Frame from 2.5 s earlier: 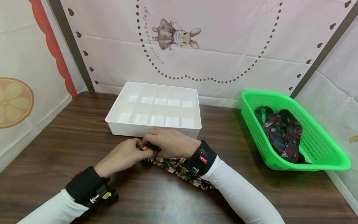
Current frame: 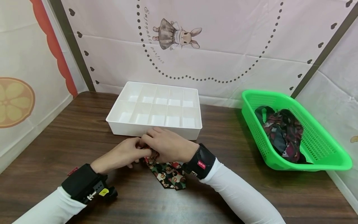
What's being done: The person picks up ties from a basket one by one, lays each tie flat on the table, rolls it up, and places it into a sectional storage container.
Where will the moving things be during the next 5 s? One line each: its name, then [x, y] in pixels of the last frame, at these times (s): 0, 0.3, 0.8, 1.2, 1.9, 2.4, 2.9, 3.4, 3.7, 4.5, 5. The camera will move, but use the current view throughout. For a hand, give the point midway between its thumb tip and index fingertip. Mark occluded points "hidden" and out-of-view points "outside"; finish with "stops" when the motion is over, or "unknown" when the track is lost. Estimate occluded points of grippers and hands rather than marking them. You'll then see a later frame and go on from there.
multicolored patterned tie: [164, 170] [163, 171] [162, 168] [160, 167] [160, 166] [158, 165] [158, 163] [154, 163] [153, 163] [151, 161] [149, 156]

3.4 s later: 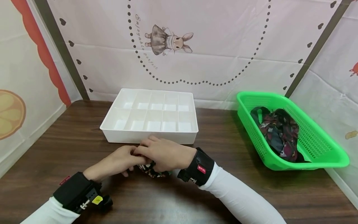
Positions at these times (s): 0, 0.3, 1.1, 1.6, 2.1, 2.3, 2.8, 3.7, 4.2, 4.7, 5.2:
multicolored patterned tie: [150, 170] [149, 169] [147, 167] [144, 162] [144, 165] [143, 166] [141, 165] [137, 154] [120, 102] [120, 111] [122, 111]
left hand: [140, 159] [139, 159] [140, 161] [141, 159] [141, 159] [138, 161] [141, 161] [135, 149] [112, 106] [109, 113] [110, 117]
right hand: [140, 160] [140, 159] [138, 161] [140, 162] [139, 162] [138, 164] [139, 163] [133, 149] [144, 115] stops

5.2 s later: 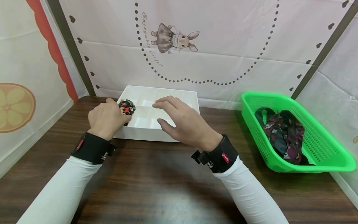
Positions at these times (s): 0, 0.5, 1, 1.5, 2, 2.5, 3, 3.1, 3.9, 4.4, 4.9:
multicolored patterned tie: [127, 108] [127, 109] [129, 115] [130, 115] [127, 116] stops
maroon patterned tie: [285, 135] [285, 135] [285, 135] [285, 135] [285, 135] [285, 135] [276, 139] [276, 136] [214, 123] [207, 135] [193, 140]
left hand: [115, 113] [117, 116] [118, 120] [123, 120] [121, 106] [128, 101] [135, 106] [136, 106] [197, 128] [194, 144] [145, 132]
right hand: [149, 113] [149, 113] [150, 113] [157, 111] [213, 96] [264, 104] [259, 127] [261, 118] [220, 118] [208, 135] [211, 144]

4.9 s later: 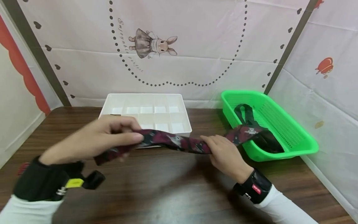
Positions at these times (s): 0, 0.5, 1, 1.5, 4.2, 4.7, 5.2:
maroon patterned tie: [182, 143] [161, 151] [151, 161] [154, 168] [156, 162] [160, 163] [161, 167]
left hand: [132, 140] [78, 133] [62, 131] [60, 131] unknown
right hand: [197, 144] [213, 160] [232, 177] [248, 175] [250, 172] [261, 173] [261, 183]

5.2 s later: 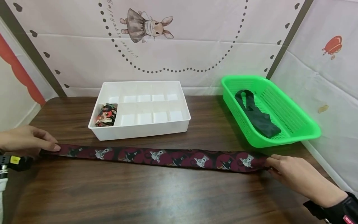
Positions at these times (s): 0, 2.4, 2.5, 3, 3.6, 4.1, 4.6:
maroon patterned tie: [158, 157] [183, 157] [193, 158] [221, 163] [210, 164] [212, 164] [207, 164]
left hand: [52, 146] [59, 148] [64, 149] [85, 158] [92, 160] [91, 164] [86, 154]
right hand: [261, 171] [120, 151] [127, 153] [144, 152] [93, 151] [95, 158] [89, 153]

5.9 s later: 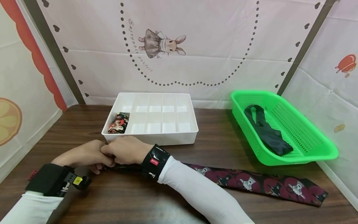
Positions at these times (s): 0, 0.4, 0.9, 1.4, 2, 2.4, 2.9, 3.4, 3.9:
maroon patterned tie: [215, 176] [218, 176] [220, 176] [222, 177] [223, 177] [223, 178] [223, 178] [223, 177] [220, 177]

